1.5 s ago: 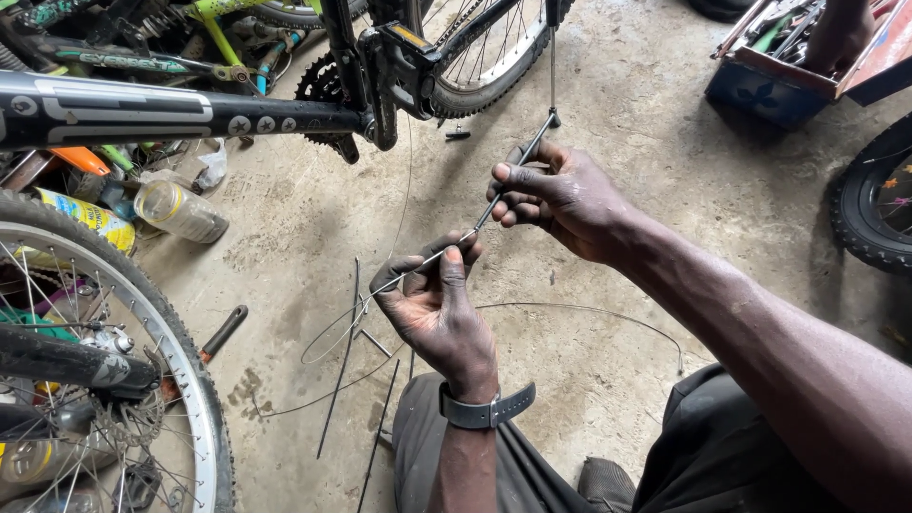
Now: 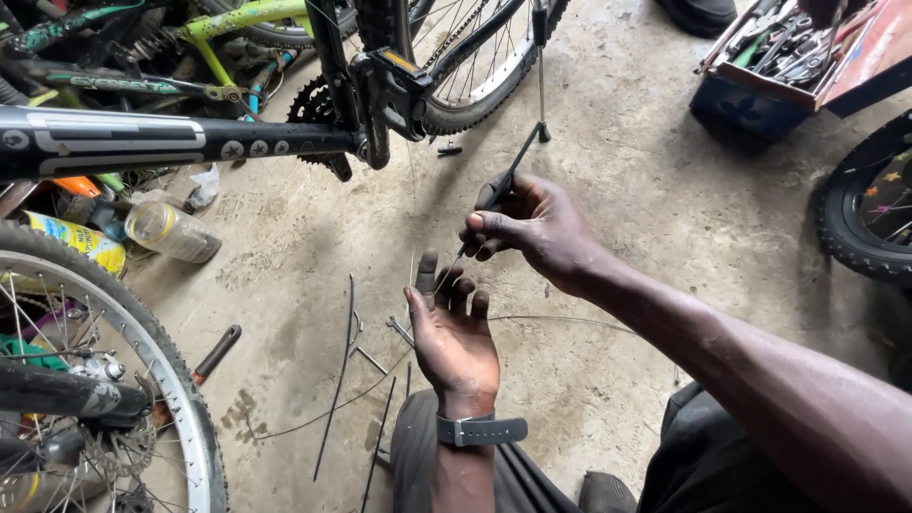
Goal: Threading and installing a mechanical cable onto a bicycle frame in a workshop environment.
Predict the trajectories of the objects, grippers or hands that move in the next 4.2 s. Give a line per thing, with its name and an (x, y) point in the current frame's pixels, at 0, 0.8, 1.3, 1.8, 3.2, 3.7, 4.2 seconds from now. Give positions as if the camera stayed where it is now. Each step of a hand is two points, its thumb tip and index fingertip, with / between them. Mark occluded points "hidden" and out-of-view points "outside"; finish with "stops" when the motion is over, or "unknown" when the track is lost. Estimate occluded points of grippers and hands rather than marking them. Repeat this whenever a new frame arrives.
short black cable housing: (502, 187) (496, 186) (464, 215) (527, 223) outside (494, 61) (496, 70)
thin silver inner cable: (443, 278) (454, 287) (456, 266) (429, 340) (474, 224) (432, 76) (315, 71)
left hand: (402, 288)/(431, 255) (416, 300)/(444, 275) (445, 277)/(476, 294) (273, 398)/(317, 368) unknown
right hand: (466, 217)/(477, 203) (464, 227)/(466, 224) (472, 246)/(455, 234) (512, 240)/(510, 235) outside (491, 68)/(474, 60) (499, 89)/(466, 71)

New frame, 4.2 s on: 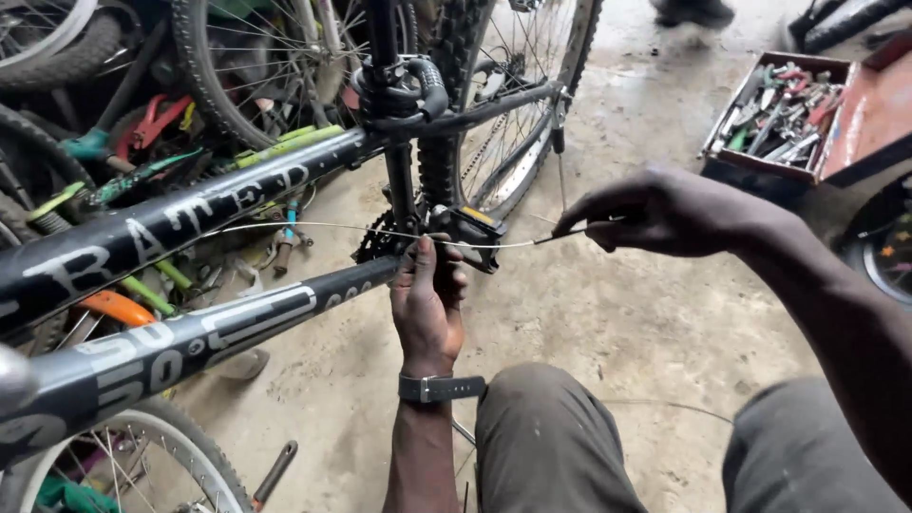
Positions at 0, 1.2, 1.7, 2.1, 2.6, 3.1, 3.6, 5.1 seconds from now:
short black cable housing: (587, 228) (450, 161) (465, 146) (439, 146) (414, 162) (391, 153) (382, 153) (400, 142)
thin silver inner cable: (428, 239) (389, 172) (382, 160) (380, 170) (474, 164) (458, 155) (458, 152) (466, 137)
left hand: (424, 241)/(442, 238) (429, 158)/(433, 153) (397, 150)/(398, 135) (416, 153)/(391, 151) (397, 162)/(401, 153) (370, 159)/(359, 162) (361, 158)/(346, 171) (371, 155)/(368, 161)
right hand: (593, 244)/(558, 228) (500, 167)/(479, 157) (503, 151)/(496, 154) (495, 138)/(492, 140) (492, 174)/(503, 185) (487, 167)/(482, 165) (481, 162)/(479, 157) (481, 144)/(475, 148)

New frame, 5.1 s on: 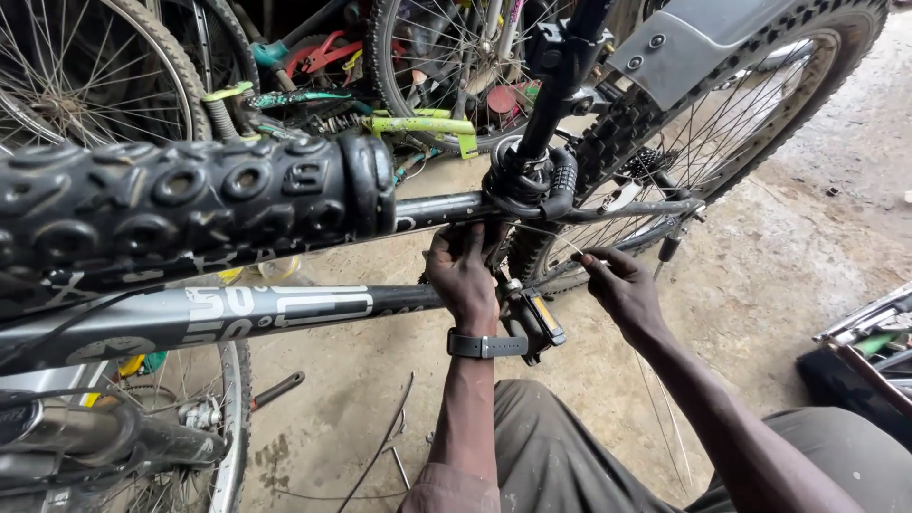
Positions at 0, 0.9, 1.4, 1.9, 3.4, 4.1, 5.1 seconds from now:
short black cable housing: (510, 224) (519, 224) (534, 225) (525, 225) (539, 223) (519, 229) (519, 229)
thin silver inner cable: (573, 247) (598, 237) (604, 235) (598, 228) (632, 230) (602, 240) (611, 254)
left hand: (478, 223)/(473, 227) (503, 225)/(489, 225) (551, 219)/(544, 219) (555, 224)/(562, 225) (578, 212)/(593, 224) (608, 249)/(612, 242) (418, 495)/(421, 487)
right hand: (584, 256)/(577, 254) (608, 234)/(608, 226) (621, 239)/(615, 233) (615, 227)/(612, 221) (670, 230)/(665, 222) (651, 266)/(644, 244) (486, 447)/(484, 452)

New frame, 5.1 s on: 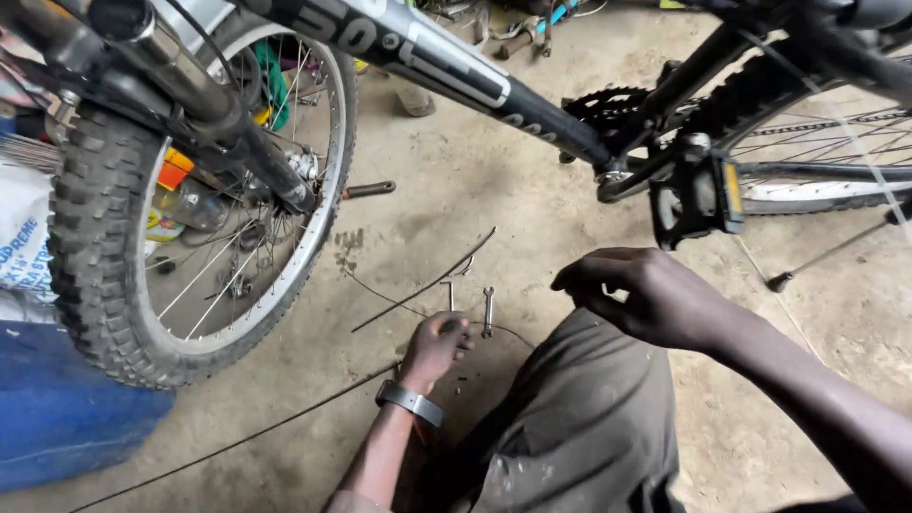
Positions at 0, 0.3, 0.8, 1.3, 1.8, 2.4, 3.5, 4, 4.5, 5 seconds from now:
thin silver inner cable: (862, 150) (862, 150) (862, 150) (862, 150) (859, 141) (866, 183) (894, 201) stops
curved metal brake noodle: (467, 265) (467, 265) (469, 272) (562, 260) outside outside outside outside outside (793, 294)
left hand: (465, 323)/(469, 320) (448, 290)/(449, 281) (468, 281)/(462, 278) (466, 312)/(469, 305) (885, 229)/(889, 221) outside outside/(891, 261) (875, 283)/(896, 232) (878, 277)/(877, 226) (751, 306)/(746, 284)
right hand: (577, 294)/(572, 297) (528, 271)/(526, 265) (515, 262)/(513, 258) (545, 242)/(541, 242) outside outside outside outside outside (764, 285)/(759, 291)

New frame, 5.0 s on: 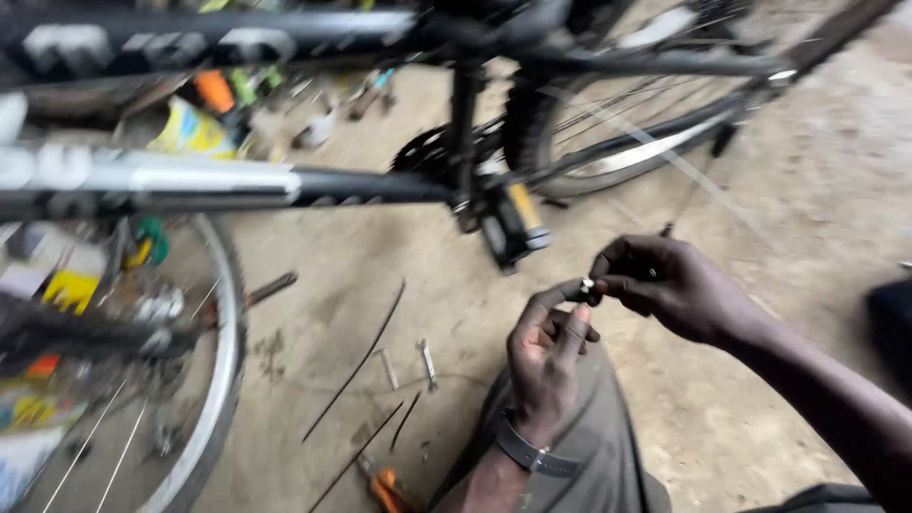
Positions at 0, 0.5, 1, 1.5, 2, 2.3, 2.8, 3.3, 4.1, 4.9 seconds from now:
thin silver inner cable: (670, 157) (670, 157) (670, 157) (670, 157) (670, 157) (688, 177) (851, 192) (775, 257) (763, 403) (726, 330)
curved metal brake noodle: (618, 281) (520, 331) (547, 288) (654, 263) hidden hidden hidden hidden hidden hidden
left hand: (586, 308)/(581, 283) (501, 343)/(498, 344) (516, 298)/(516, 294) (625, 267)/(618, 252) (565, 302)/(561, 287) (583, 326)/(575, 308) (643, 306)/(646, 288) (672, 365)/(683, 329) (687, 283)/(708, 306) (759, 481)/(807, 428)
right hand: (594, 280)/(594, 286) (503, 343)/(505, 341) (531, 295)/(532, 289) (643, 266)/(646, 257) (647, 296)/(647, 307) (681, 306)/(682, 302) (718, 328)/(714, 315) (819, 325)/(822, 324) (779, 390)/(772, 418) (713, 284)/(711, 296)

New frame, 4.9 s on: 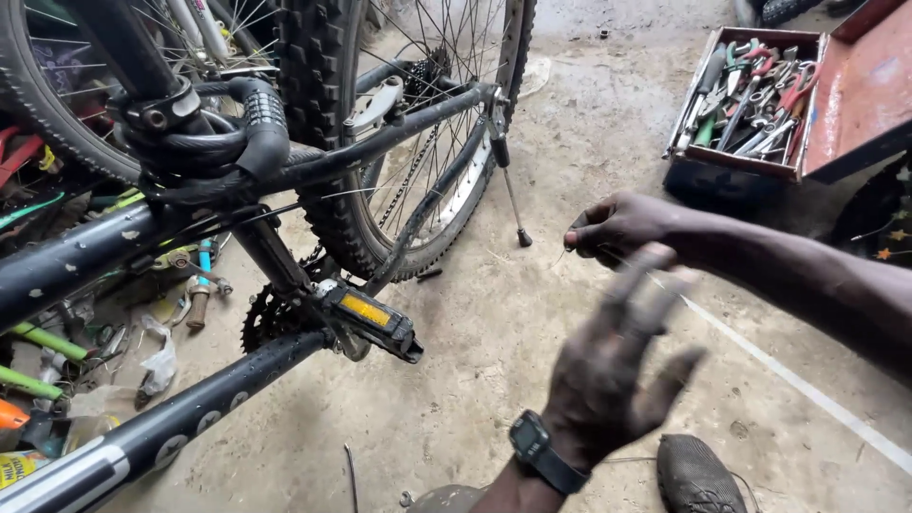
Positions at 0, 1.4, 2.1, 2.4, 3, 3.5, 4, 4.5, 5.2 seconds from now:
thin silver inner cable: (570, 249) (572, 243) (562, 283) (573, 279) (570, 276) (566, 266) (563, 289) (556, 293) (547, 291)
curved metal brake noodle: hidden (616, 199) (620, 234) (624, 234) (619, 244) (614, 239) (616, 243) (618, 246) (611, 255)
left hand: (702, 348)/(687, 279) (556, 276)/(562, 246) (560, 268)/(560, 264) (567, 272)/(567, 267) (560, 274)/(564, 273) (551, 272)/(550, 271) (562, 278)/(566, 280) (556, 276)/(560, 279) (538, 279)/(550, 269)
right hand: (565, 238)/(572, 249) (566, 194)/(551, 195) (571, 243)/(560, 244) (573, 247)/(562, 246) (570, 259)/(558, 250) (581, 245)/(567, 242) (581, 251)/(570, 248) (582, 258)/(571, 254) (573, 272)/(559, 258)

